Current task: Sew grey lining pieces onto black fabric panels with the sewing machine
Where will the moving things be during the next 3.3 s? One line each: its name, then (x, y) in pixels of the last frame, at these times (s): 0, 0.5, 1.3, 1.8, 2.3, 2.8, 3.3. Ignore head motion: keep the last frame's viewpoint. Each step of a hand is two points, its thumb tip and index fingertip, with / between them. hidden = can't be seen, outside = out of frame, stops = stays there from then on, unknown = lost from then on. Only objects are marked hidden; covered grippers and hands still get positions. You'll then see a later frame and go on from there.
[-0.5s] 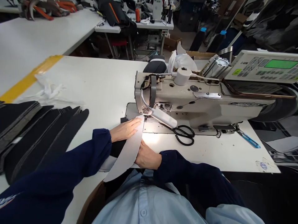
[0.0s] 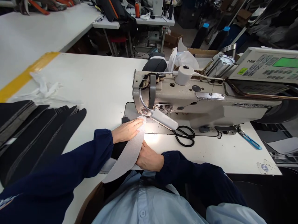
grey lining piece: (129, 152) (136, 142) (140, 123) (140, 118) (139, 115) (133, 102) (129, 100)
black fabric panel: (119, 149) (123, 133) (126, 117) (126, 114) (127, 108) (125, 107) (123, 108)
left hand: (138, 129)/(144, 124) (130, 159)/(138, 150) (136, 132)/(141, 129) (137, 132)/(140, 130) (138, 125)/(142, 125) (141, 126)/(140, 127) (142, 124)/(141, 126)
right hand: (134, 157)/(131, 155) (131, 171)/(127, 165) (138, 144)/(137, 145) (139, 138)/(137, 139) (138, 136)/(138, 137) (136, 140)/(135, 139) (137, 136)/(135, 133)

